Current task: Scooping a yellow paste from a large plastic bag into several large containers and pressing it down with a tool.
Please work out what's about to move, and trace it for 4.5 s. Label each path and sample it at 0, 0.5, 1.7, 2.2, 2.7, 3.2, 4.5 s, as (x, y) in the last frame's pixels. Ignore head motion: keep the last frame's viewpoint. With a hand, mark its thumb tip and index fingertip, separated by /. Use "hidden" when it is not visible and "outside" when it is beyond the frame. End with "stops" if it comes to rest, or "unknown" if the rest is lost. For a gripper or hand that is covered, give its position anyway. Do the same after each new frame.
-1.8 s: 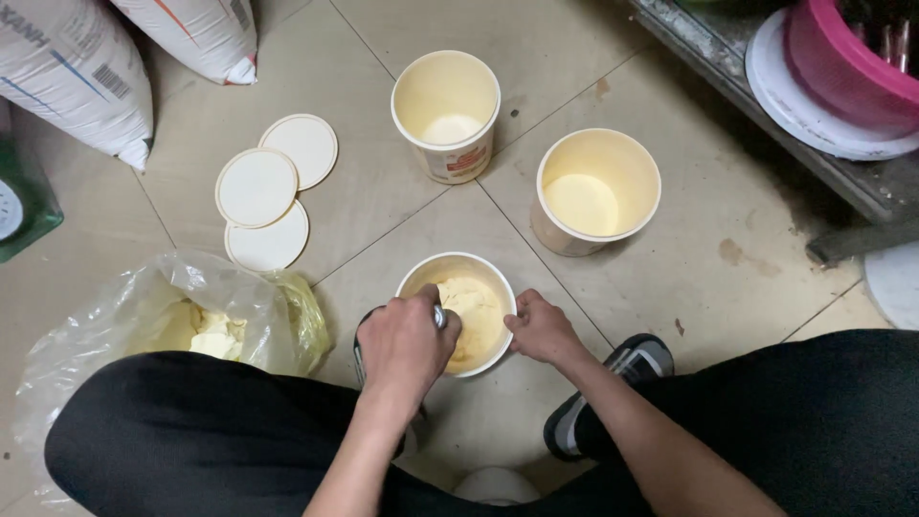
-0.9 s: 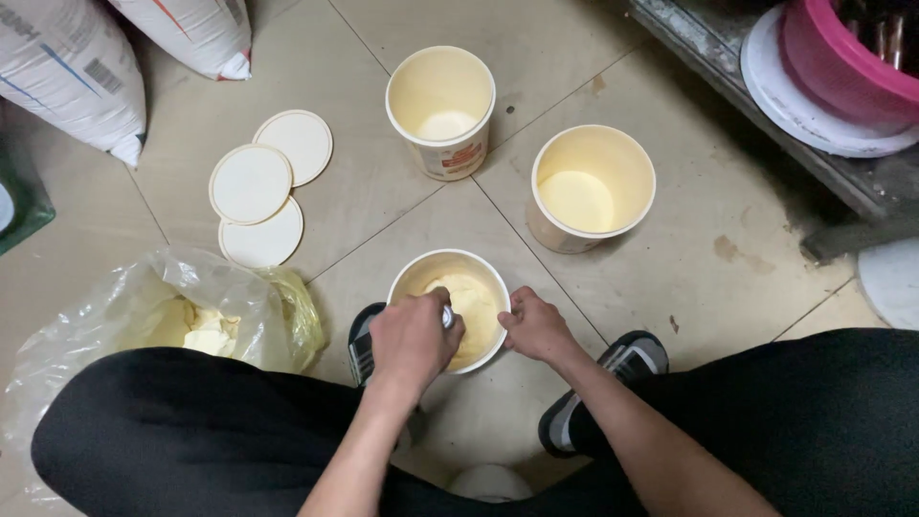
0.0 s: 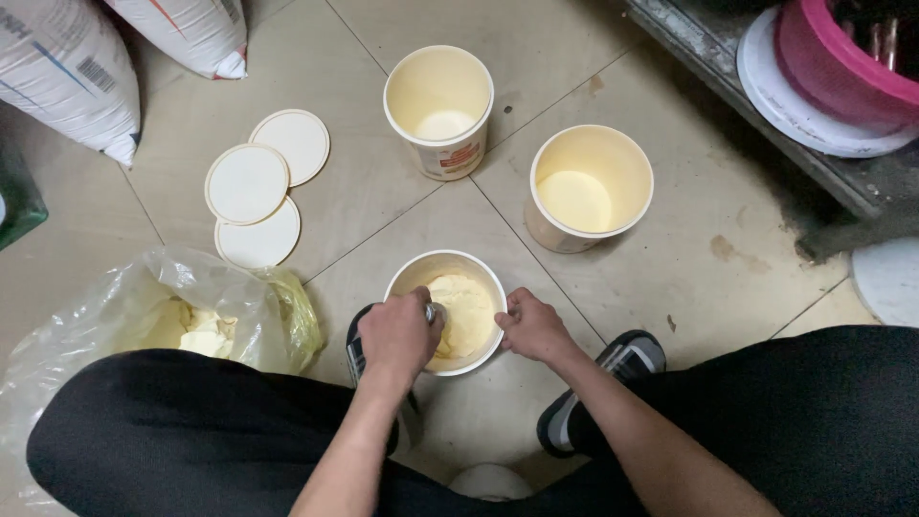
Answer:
grey metal pestle: (431, 313) (429, 309) (436, 291) (423, 299) (430, 305) (415, 308) (459, 312)
left hand: (437, 315)/(423, 299) (442, 312)/(422, 297) (449, 289)/(433, 275) (431, 297)/(419, 285) (436, 304)/(421, 289) (426, 309)/(411, 292) (467, 313)/(455, 300)
right hand: (497, 315)/(505, 310) (495, 319)/(506, 320) (502, 287)/(514, 318) stops

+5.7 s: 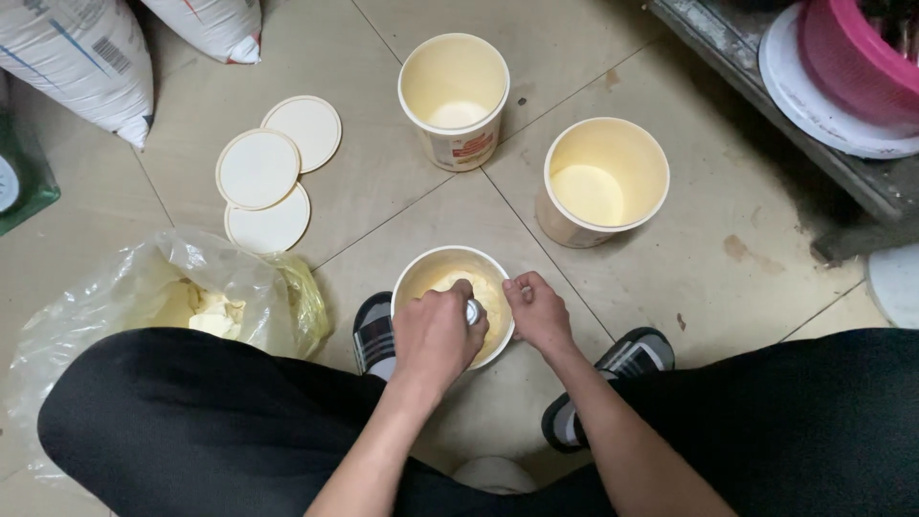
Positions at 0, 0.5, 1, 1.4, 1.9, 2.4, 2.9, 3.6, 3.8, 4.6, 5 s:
grey metal pestle: (471, 312) (465, 307) (449, 309) (462, 317) (473, 312) (476, 311) (479, 313) (476, 301) (474, 301) (484, 294) (471, 289)
left hand: (481, 318)/(468, 297) (473, 315)/(460, 296) (458, 315)/(444, 296) (474, 327)/(460, 309) (487, 316)/(474, 296) (489, 315)/(476, 295) (488, 318)/(478, 303) (490, 307)/(475, 286) (485, 305)/(473, 286) (494, 297)/(482, 281) (483, 290)/(470, 275)

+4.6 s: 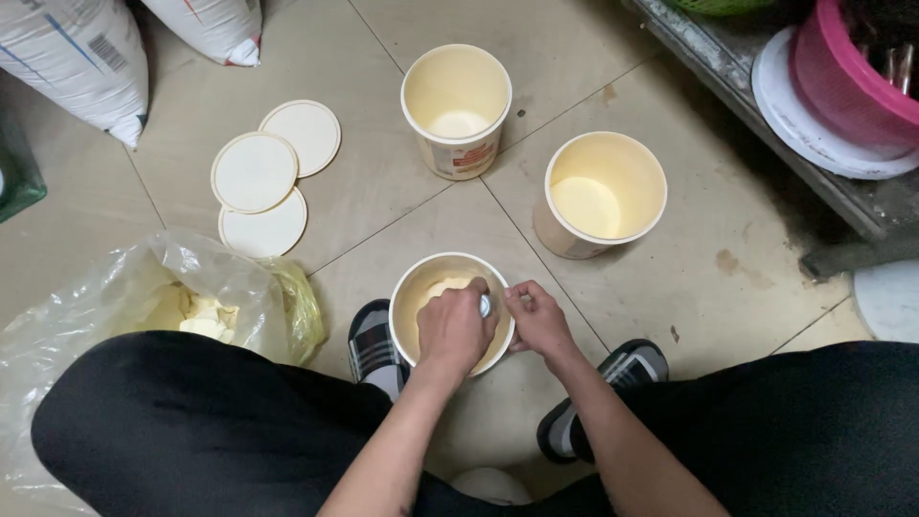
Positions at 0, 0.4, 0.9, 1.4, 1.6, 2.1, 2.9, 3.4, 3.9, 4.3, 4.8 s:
grey metal pestle: (482, 304) (470, 299) (462, 294) (481, 302) (469, 297) (457, 294) (446, 305) (460, 288) (450, 288) (464, 290) (448, 283)
left hand: (493, 308)/(481, 292) (482, 300)/(469, 285) (472, 300)/(464, 282) (487, 311)/(479, 298) (476, 303)/(470, 289) (465, 298)/(454, 280) (453, 317)/(446, 293) (465, 290)/(457, 274) (453, 293)/(445, 277) (469, 287)/(459, 276) (458, 284)/(445, 268)

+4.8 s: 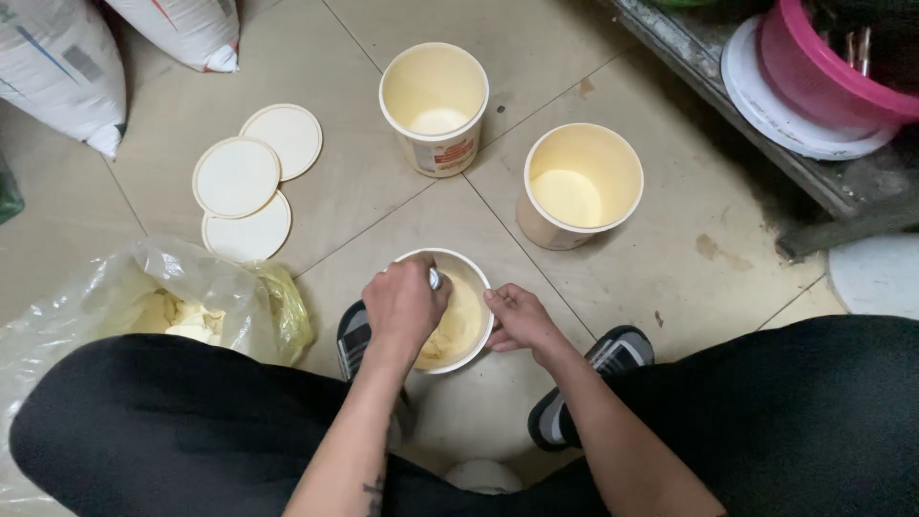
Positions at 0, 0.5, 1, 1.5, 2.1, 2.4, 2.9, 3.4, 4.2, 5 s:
grey metal pestle: (435, 280) (437, 278) (401, 283) (401, 257) (434, 278) (442, 286) (447, 290) (438, 269) (440, 263) (454, 266)
cream plastic tub with yellow paste: (434, 310) (435, 309) (442, 310) (483, 276) (453, 300) stops
left hand: (445, 280)/(431, 265) (445, 285)/(434, 266) (408, 277)/(389, 272) (381, 251)/(372, 249) (450, 280)/(433, 264) (453, 288)/(439, 271) (453, 286)/(438, 270) (452, 275)/(436, 257) (450, 265)/(435, 251) (465, 272)/(449, 256)
right hand: (488, 292)/(490, 306) (488, 292)/(490, 305) (473, 295)/(498, 302) (522, 275)/(524, 285) (506, 272)/(501, 300) stops

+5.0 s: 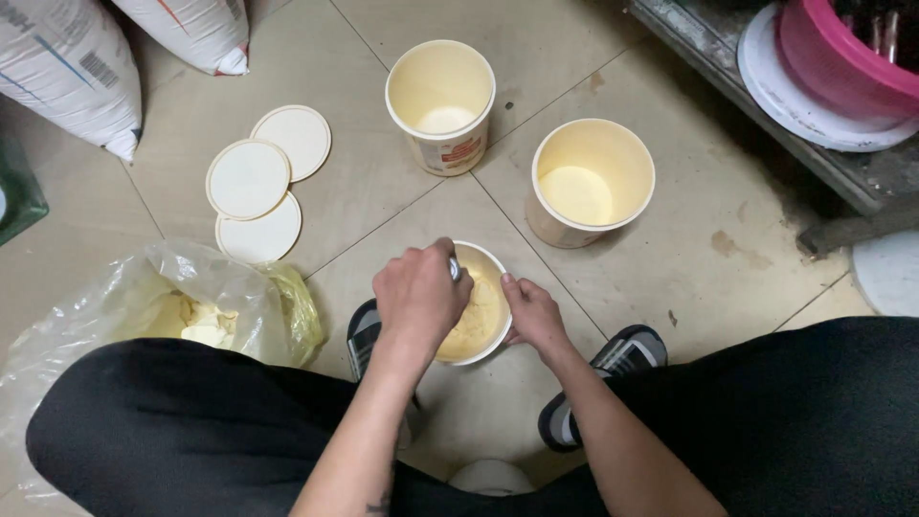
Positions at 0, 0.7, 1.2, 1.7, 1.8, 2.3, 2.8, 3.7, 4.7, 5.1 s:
grey metal pestle: (454, 269) (446, 269) (443, 270) (446, 284) (447, 272) (452, 292) (457, 290) (443, 298) (460, 293) (455, 299)
left hand: (465, 275)/(449, 258) (458, 271)/(440, 257) (455, 278)/(438, 257) (459, 289)/(442, 268) (462, 275)/(440, 255) (462, 294)/(446, 273) (462, 296)/(448, 277) (453, 303)/(437, 282) (473, 303)/(459, 275) (466, 304)/(452, 289)

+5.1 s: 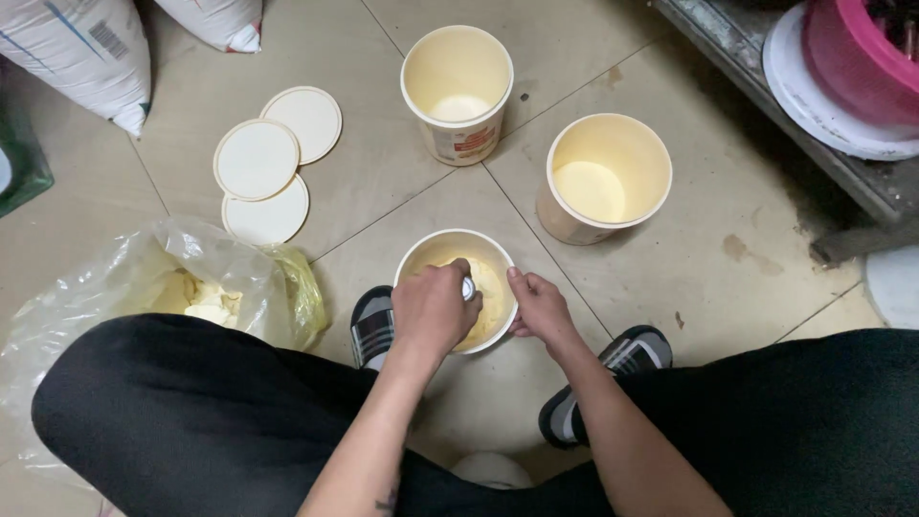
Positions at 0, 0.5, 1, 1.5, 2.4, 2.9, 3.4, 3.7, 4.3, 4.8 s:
grey metal pestle: (468, 289) (475, 298) (478, 298) (470, 304) (479, 307) (475, 296) (472, 284) (464, 277) (455, 287) (460, 297)
left hand: (479, 294)/(465, 279) (481, 302)/(470, 287) (485, 299)/(471, 282) (474, 320)/(464, 293) (479, 316)/(475, 294) (481, 308)/(473, 287) (467, 303)/(463, 283) (455, 293)/(451, 272) (443, 296)/(441, 284) (449, 306)/(447, 291)
right hand: (513, 270)/(509, 297) (514, 271)/(511, 298) (513, 270)/(510, 297) (518, 285)/(517, 300) (507, 334)/(508, 339) (505, 334)/(504, 335) stops

